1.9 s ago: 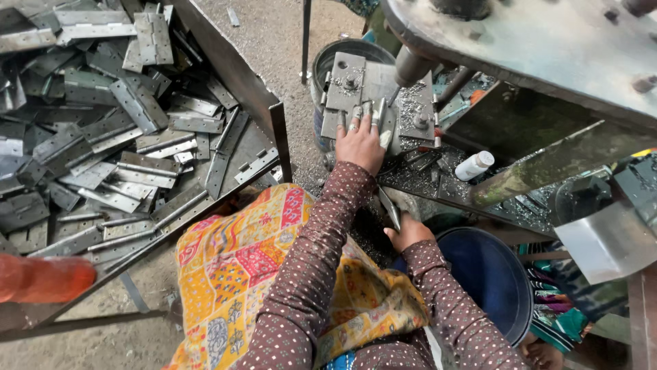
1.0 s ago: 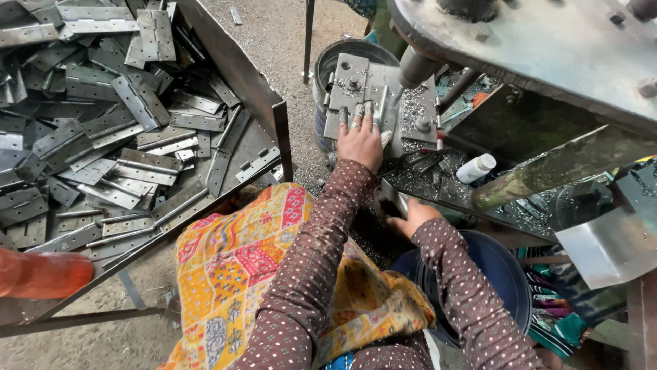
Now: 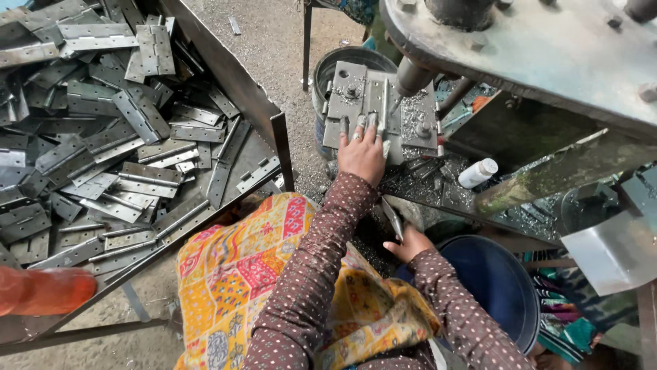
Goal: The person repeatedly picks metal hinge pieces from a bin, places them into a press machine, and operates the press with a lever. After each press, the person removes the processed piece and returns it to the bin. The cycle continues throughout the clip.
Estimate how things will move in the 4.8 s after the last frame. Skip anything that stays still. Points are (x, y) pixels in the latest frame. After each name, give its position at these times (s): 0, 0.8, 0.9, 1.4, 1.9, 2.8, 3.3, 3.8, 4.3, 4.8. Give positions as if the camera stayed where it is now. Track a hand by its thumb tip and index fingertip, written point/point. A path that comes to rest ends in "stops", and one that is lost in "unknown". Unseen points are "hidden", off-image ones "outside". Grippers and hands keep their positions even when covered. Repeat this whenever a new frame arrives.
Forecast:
metal press lever: (394, 221) (413, 204) (413, 202) (419, 206) (402, 211) (393, 218) (392, 222) (398, 207) (403, 208) (398, 217)
steel hinge: (383, 104) (382, 86) (382, 86) (382, 86) (382, 86) (382, 86) (381, 82) (383, 69) hidden hidden
steel hinge: (150, 180) (150, 180) (150, 180) (150, 177) (213, 142) (381, 130) (378, 129) (380, 110) (385, 110) (385, 109)
left hand: (378, 144)/(377, 137) (303, 146)/(303, 130) (242, 148)/(235, 131) (177, 182)/(163, 162) (215, 171)/(219, 153) (375, 162)/(372, 149) (372, 165)/(369, 153) (374, 143)/(371, 138) (380, 146)/(378, 138) (381, 141)/(378, 132)
right hand: (383, 244)/(401, 229) (406, 223)/(426, 215) (409, 226)/(431, 216) (413, 231)/(433, 226) (396, 232)/(418, 224) (387, 238)/(407, 232) (386, 238)/(404, 226) (393, 231)/(412, 219) (395, 233)/(415, 220) (395, 239)/(416, 226)

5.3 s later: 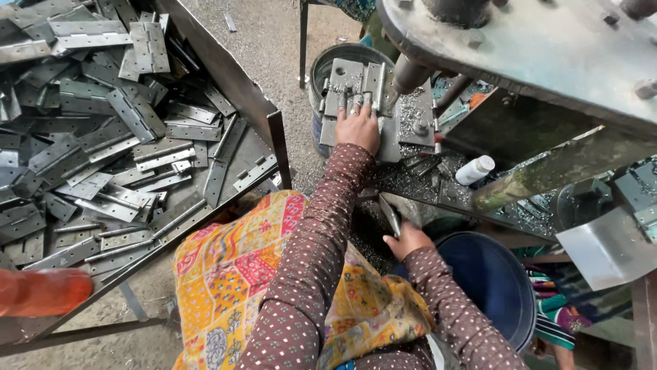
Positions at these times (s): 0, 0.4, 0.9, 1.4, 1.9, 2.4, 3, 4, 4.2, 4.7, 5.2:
metal press lever: (391, 217) (398, 213) (394, 211) (394, 213) (390, 219) (389, 221) (391, 216) (389, 224) (393, 219) (417, 205) (413, 205)
steel hinge: (378, 88) (388, 168) (351, 134) (379, 129) (377, 124) (374, 112) (378, 97) (379, 95) (381, 88) stops
left hand: (372, 120)/(370, 117) (377, 189)/(380, 170) (374, 149)/(373, 135) (386, 152)/(372, 137) (372, 153)/(370, 143) (368, 155)/(365, 141) (374, 145)/(372, 135) (370, 129)/(366, 127) (366, 135)/(366, 126) (140, 175)/(118, 158) (124, 192)/(119, 191)
right hand: (385, 235)/(403, 227) (390, 234)/(408, 222) (389, 234)/(410, 222) (390, 233)/(411, 224) (383, 238)/(401, 225) (381, 243)/(400, 230) (382, 239)/(400, 227) (382, 238)/(401, 228) (385, 237)/(402, 223) (408, 228)/(430, 225) (404, 228)/(426, 225)

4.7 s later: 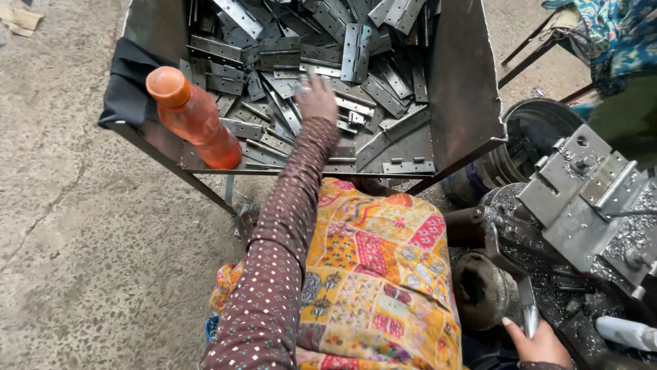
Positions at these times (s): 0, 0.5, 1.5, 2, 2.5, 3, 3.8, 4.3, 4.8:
metal press lever: (528, 306) (525, 304) (519, 306) (515, 304) (517, 301) (519, 304) (513, 299) (510, 298) (500, 304)
steel hinge: (614, 186) (614, 186) (614, 186) (614, 186) (619, 184) (622, 173) hidden hidden hidden
steel hinge: hidden (284, 100) (581, 257) (574, 234) (588, 229) (594, 219) (595, 214) (592, 216) (602, 215)
left hand: (322, 99)/(318, 74) (297, 102)/(293, 98) (555, 265)/(558, 246) (564, 248)/(569, 236) (558, 254)/(556, 240) (569, 241)/(567, 227) (575, 246)/(561, 231) (563, 239)/(562, 226) (564, 245)/(560, 235)
right hand: (503, 320)/(525, 334) (499, 316)/(521, 330) (499, 321)/(521, 332) (495, 318)/(518, 326) (497, 319)/(522, 326) (499, 319)/(523, 325) (490, 318)/(515, 324) (492, 314)/(515, 320) (482, 320)/(511, 310)

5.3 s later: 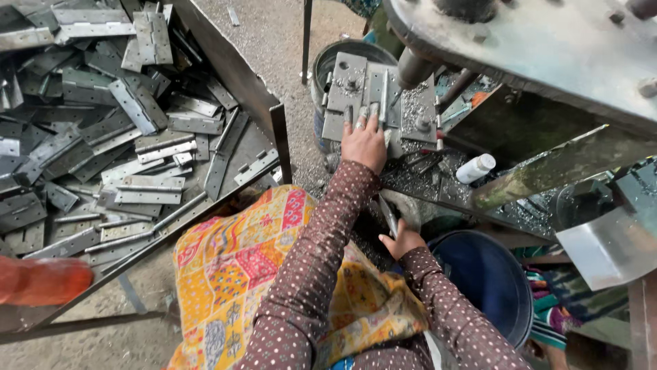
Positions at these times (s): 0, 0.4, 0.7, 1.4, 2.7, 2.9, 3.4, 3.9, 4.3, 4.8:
steel hinge: (383, 96) (381, 92) (378, 95) (396, 126) (383, 114) (378, 109) (383, 113) (383, 101) (384, 98) (386, 94)
left hand: (382, 143)/(377, 139) (375, 126)/(374, 122) (375, 131)/(372, 127) (407, 145)/(406, 140) (377, 147)/(373, 140) (375, 148)/(370, 137) (374, 147)/(372, 138) (379, 136)/(376, 129) (382, 137)/(377, 131) (364, 152)/(362, 144)
right hand: (381, 242)/(404, 224) (381, 241)/(401, 231) (385, 237)/(405, 230) (389, 234)/(408, 223) (389, 236)/(408, 228) (384, 241)/(403, 237) (383, 237)/(399, 226) (384, 236)/(404, 222) (390, 233)/(411, 220) (388, 239)/(404, 235)

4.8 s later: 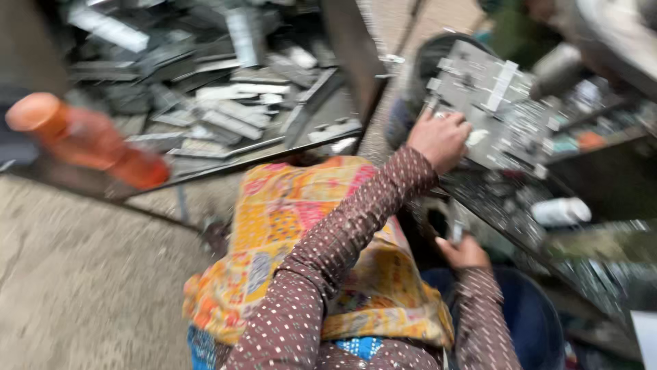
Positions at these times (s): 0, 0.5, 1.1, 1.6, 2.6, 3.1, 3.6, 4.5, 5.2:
metal press lever: (456, 224) (477, 222) (475, 224) (461, 219) (451, 223) (443, 227) (451, 228) (462, 216) (464, 217)
steel hinge: (501, 86) (501, 86) (501, 86) (501, 86) (526, 66) (514, 64) hidden hidden hidden
steel hinge: (238, 118) (219, 111) (264, 121) (479, 125) (501, 119) (491, 113) (507, 100) (504, 97) (475, 130)
left hand: (460, 144)/(459, 134) (233, 138)/(242, 119) (251, 145)/(255, 127) (466, 153)/(468, 138) (471, 155)/(471, 144) (470, 147)/(466, 139) (486, 139)/(483, 132) (482, 135)/(477, 131) (503, 143)/(494, 142)
right hand: (439, 240)/(456, 242) (459, 240)/(483, 247) (459, 242)/(483, 244) (448, 238)/(473, 236) (436, 243)/(456, 239) (433, 243)/(456, 237) (439, 242)/(463, 237) (446, 237)/(471, 237) (448, 240)/(472, 237)

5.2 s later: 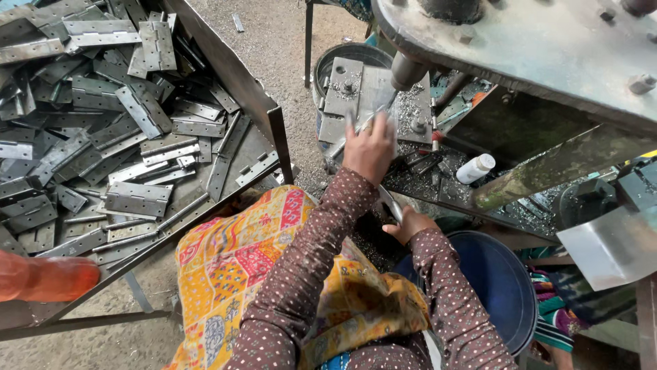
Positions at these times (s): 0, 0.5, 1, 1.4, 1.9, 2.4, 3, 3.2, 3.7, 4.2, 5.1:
metal press lever: (392, 206) (391, 211) (387, 214) (386, 215) (392, 203) (396, 204) (408, 204) (409, 201) (410, 203) (395, 207) (393, 208)
steel hinge: (361, 131) (372, 125) (373, 119) (370, 107) (375, 98) (376, 93) (375, 84) stops
steel hinge: (138, 199) (138, 199) (138, 199) (138, 199) (138, 199) (138, 199) (138, 199) (138, 199) (128, 199) (231, 119) (364, 141)
left hand: (387, 134)/(382, 135) (384, 155)/(369, 144) (372, 148)/(364, 143) (368, 132)/(363, 127) (372, 137)/(371, 131) (372, 133)/(370, 129) (299, 144)/(299, 125) (196, 173)/(165, 162) (150, 205)/(128, 193) (202, 147)/(184, 128) (354, 161)/(345, 145)
right hand: (385, 232)/(406, 220) (385, 234)/(407, 219) (380, 232)/(400, 217) (381, 232)/(401, 220) (386, 228)/(406, 217) (389, 225)/(410, 216) (398, 223)/(418, 219) (400, 221)/(421, 216) (402, 222)/(424, 221) (390, 227)/(410, 222) (388, 227)/(409, 220)

